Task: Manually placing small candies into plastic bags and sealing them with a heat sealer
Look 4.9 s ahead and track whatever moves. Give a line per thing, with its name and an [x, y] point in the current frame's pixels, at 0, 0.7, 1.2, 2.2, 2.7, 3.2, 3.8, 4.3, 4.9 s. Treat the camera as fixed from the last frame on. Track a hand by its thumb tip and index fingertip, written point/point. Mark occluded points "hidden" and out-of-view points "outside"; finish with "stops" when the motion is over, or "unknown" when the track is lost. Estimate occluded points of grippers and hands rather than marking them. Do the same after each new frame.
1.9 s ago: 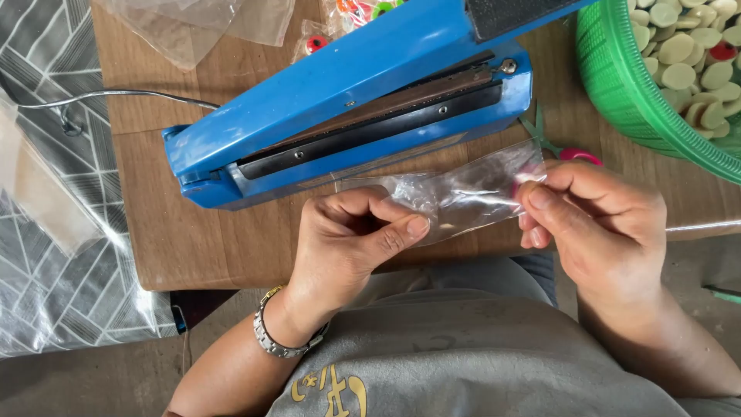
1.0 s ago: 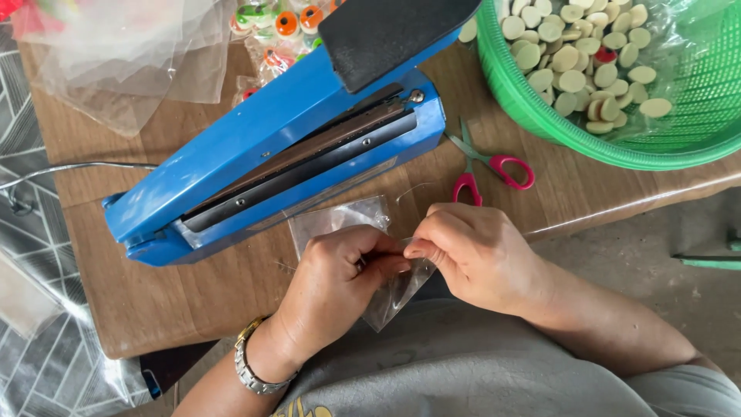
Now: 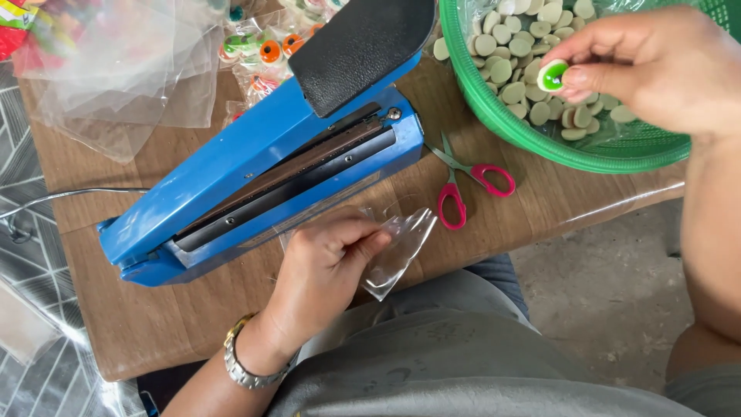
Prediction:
small clear plastic bag: [397, 251] [422, 226] [404, 247] [410, 229] [403, 225] [409, 246] [411, 246] [410, 238] [401, 222]
green eyeball candy: [553, 76] [445, 186] [415, 198] [419, 207] [411, 214] [403, 220] [427, 232] [416, 222] [404, 211]
left hand: [387, 235]/[389, 243] [417, 206]/[423, 204] [418, 217]/[422, 191] [427, 233]/[419, 204] [429, 234]/[415, 177] [426, 239]/[427, 192] [423, 233]/[427, 206] [429, 234]/[430, 198] [419, 231]/[420, 217]
right hand: [562, 79]/[547, 60] [459, 183]/[430, 165] [415, 216]/[421, 190] [429, 202]/[428, 202] [429, 203]/[422, 214] [419, 217]/[413, 217] [423, 210]/[425, 214] [422, 212]/[429, 217] [414, 210]/[417, 209]

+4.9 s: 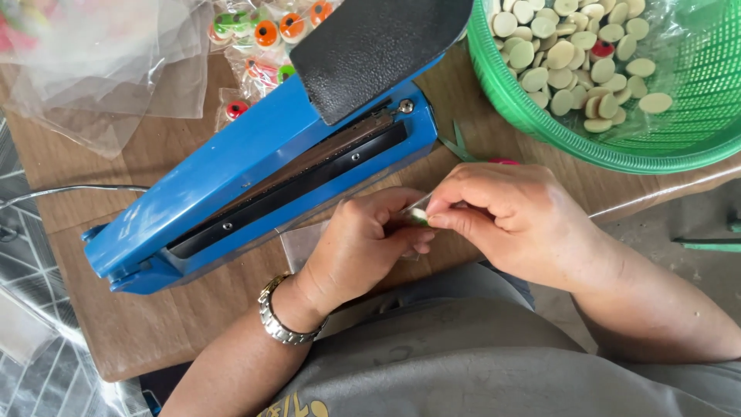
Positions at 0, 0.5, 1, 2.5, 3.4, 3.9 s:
green eyeball candy: [418, 214] [416, 214] [417, 241] hidden [422, 227] [406, 244]
left hand: [433, 233]/[434, 219] [398, 198]/[433, 182] [420, 212]/[417, 220] [434, 228]/[435, 226] [420, 223]/[412, 242] [420, 223]/[420, 230]
right hand: [430, 215]/[434, 214] [432, 195]/[432, 192] [420, 236]/[430, 227] [416, 207]/[424, 202] [403, 210]/[424, 209] [392, 213]/[409, 219]

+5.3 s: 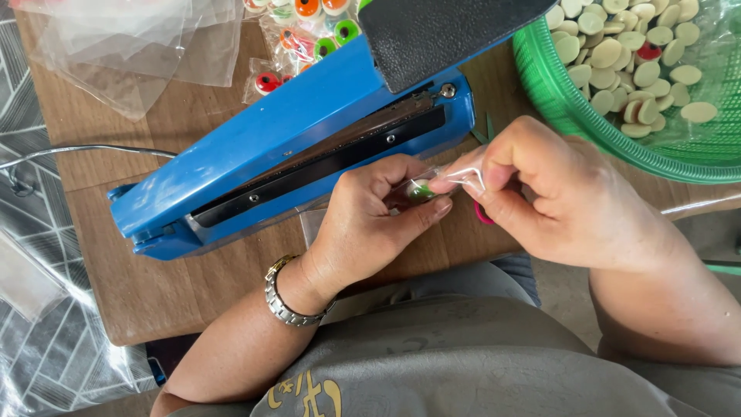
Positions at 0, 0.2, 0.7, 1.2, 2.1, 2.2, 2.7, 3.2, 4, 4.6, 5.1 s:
small clear plastic bag: [440, 185] [429, 195] [438, 198] [433, 192] [453, 196] [455, 198] [457, 191] [450, 196] [463, 198] [468, 200] [458, 198]
green eyeball candy: [420, 190] hidden hidden hidden [442, 218] [444, 220] [442, 220] [441, 213] [445, 222] [447, 225] [442, 221]
green eyeball candy: hidden hidden hidden hidden hidden hidden [594, 47] [525, 128] [498, 161] [469, 202] [461, 200]
left hand: [448, 202]/[442, 192] [445, 203]/[433, 205] [452, 232]/[457, 228] [452, 214]/[460, 216] [458, 240]/[470, 213] [460, 240]/[469, 214] [460, 239]/[470, 216] [457, 233]/[470, 200] [460, 244]/[476, 184] [469, 248]/[485, 201] [462, 240]/[468, 214]
right hand: [470, 183]/[501, 186] [461, 207]/[478, 200] [452, 182]/[455, 176] [449, 173]/[448, 173] [631, 37]/[641, 40] [612, 49]/[597, 27] [605, 53]/[599, 44] [541, 133]/[511, 122] [519, 158]/[498, 149] [513, 172]/[529, 166] [476, 208]/[492, 189]

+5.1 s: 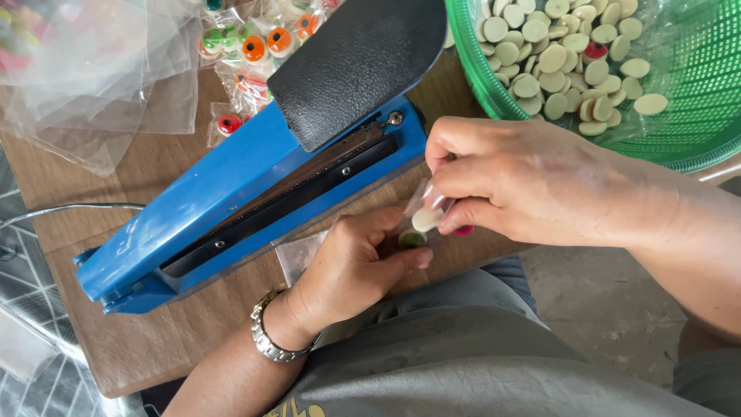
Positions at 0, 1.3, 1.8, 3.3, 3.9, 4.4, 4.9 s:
small clear plastic bag: [423, 217] [421, 206] [424, 204] [425, 209] [421, 212] [385, 254] [357, 252]
green eyeball candy: [411, 240] [412, 239] [414, 238] hidden hidden [398, 284] [361, 282]
green eyeball candy: [426, 218] [417, 218] [420, 218] [420, 218] [416, 223] [387, 267] [357, 265]
green eyeball candy: hidden hidden hidden [446, 178] [430, 201] [382, 244] [350, 232]
orange eyeball candy: hidden hidden [563, 57] [552, 76] stops
left hand: [432, 257]/[436, 231] [428, 242]/[421, 244] [430, 242]/[432, 239] [430, 241]/[433, 221] [424, 251]/[432, 219] [394, 274]/[386, 277] [335, 260]/[345, 252]
right hand: [440, 226]/[453, 205] [588, 69]/[543, 45] [574, 55]/[554, 44] [466, 178]/[453, 174] [451, 207]/[428, 150] [388, 231]/[388, 223] [380, 225]/[376, 228]

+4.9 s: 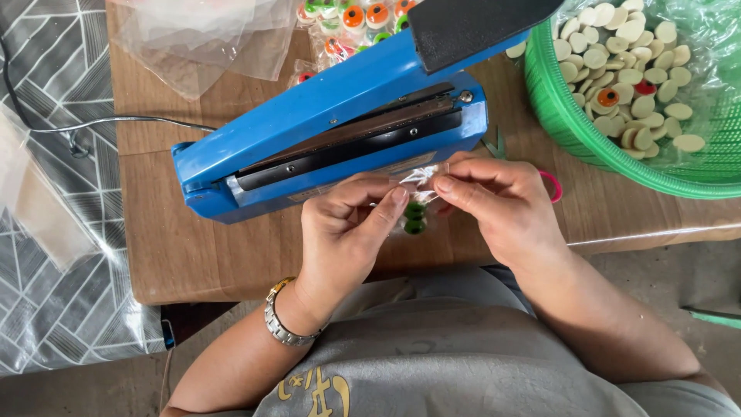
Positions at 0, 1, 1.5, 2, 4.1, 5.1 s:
small clear plastic bag: [417, 199] [372, 179] [374, 182] [374, 183] [364, 163] [376, 183]
green eyeball candy: [415, 227] [379, 199] [380, 198] [381, 197] hidden hidden
green eyeball candy: [415, 211] [369, 174] [371, 173] [372, 172] [365, 169] [375, 181]
green eyeball candy: [414, 181] [362, 151] [364, 149] [365, 150] [360, 148] [368, 158]
blue heat sealer with hinged lever: [336, 130] hidden hidden [338, 142] [361, 134] [342, 152]
left hand: [403, 196]/[410, 194] [374, 181]/[376, 188] [377, 180]/[383, 187] [376, 181]/[383, 184] [378, 190]/[391, 189] [386, 197]/[406, 206]

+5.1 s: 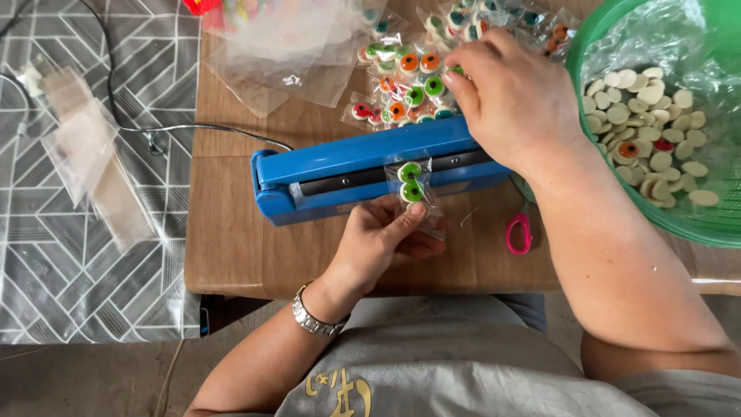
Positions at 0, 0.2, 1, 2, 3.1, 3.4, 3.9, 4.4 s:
small clear plastic bag: [413, 195] [415, 196] [408, 192] [410, 189] [459, 225] [474, 232] [560, 139] hidden
green eyeball candy: hidden [420, 214] hidden hidden [436, 249] [453, 251] [539, 153] hidden
green eyeball candy: [412, 192] [412, 193] [407, 191] [407, 192] [450, 237] [467, 238] [558, 138] hidden
green eyeball candy: [409, 173] [408, 173] [403, 175] [407, 174] [465, 222] [487, 221] [598, 123] hidden
blue heat sealer with hinged lever: [382, 168] [383, 157] [388, 149] stops
left hand: [422, 206]/[436, 217] [421, 204]/[432, 217] [423, 200]/[424, 208] [419, 203]/[432, 210] [451, 258]/[440, 255] [461, 262]/[444, 266] [448, 264]/[454, 241] [413, 227]/[409, 221]
right hand: [451, 76]/[452, 56] [480, 46]/[494, 63] [385, 226]/[388, 152] [421, 174]/[409, 150] [453, 246]/[449, 179] [474, 240]/[474, 194] [576, 141]/[579, 112] [495, 209]/[488, 205]

